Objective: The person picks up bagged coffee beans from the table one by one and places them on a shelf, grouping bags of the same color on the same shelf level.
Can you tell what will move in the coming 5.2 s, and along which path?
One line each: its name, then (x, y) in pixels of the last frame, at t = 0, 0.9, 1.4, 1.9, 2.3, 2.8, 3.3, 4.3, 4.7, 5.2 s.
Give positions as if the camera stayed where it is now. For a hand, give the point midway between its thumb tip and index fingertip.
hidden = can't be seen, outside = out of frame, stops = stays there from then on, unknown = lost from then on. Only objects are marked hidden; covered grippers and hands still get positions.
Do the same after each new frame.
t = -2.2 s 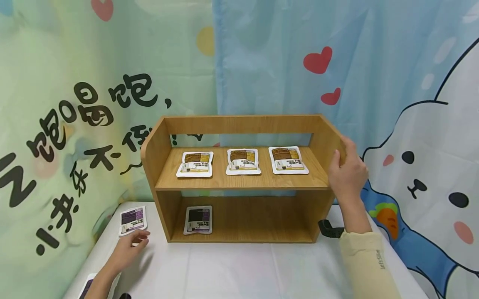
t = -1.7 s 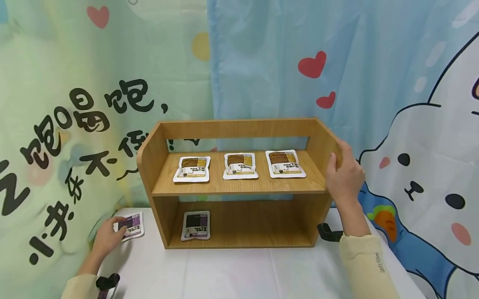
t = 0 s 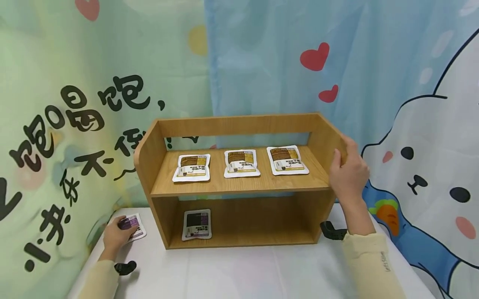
purple and white coffee bag: (131, 228) (125, 236) (138, 264) (163, 271) (194, 254) (223, 232) (235, 223) (239, 218) stops
left hand: (154, 217) (153, 229) (166, 252) (189, 258) (218, 244) (244, 223) (256, 213) stops

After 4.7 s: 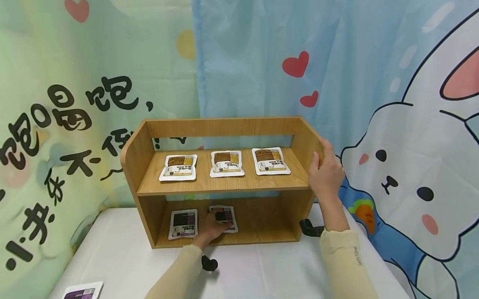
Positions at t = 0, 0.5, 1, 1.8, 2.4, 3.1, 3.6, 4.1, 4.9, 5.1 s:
purple and white coffee bag: (82, 293) (82, 293) (82, 293) (82, 293) (82, 293) hidden hidden (130, 275) (194, 254) (209, 247)
left hand: (243, 211) (245, 212) (244, 210) (220, 228) (134, 258) unknown

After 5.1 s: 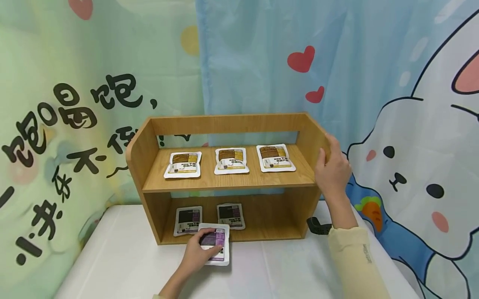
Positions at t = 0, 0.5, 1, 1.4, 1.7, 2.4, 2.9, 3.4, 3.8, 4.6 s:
purple and white coffee bag: (214, 244) (239, 233) (259, 223) (265, 219) (266, 216) (267, 213) (270, 217) stops
left hand: (236, 231) (258, 223) (278, 214) (282, 209) stops

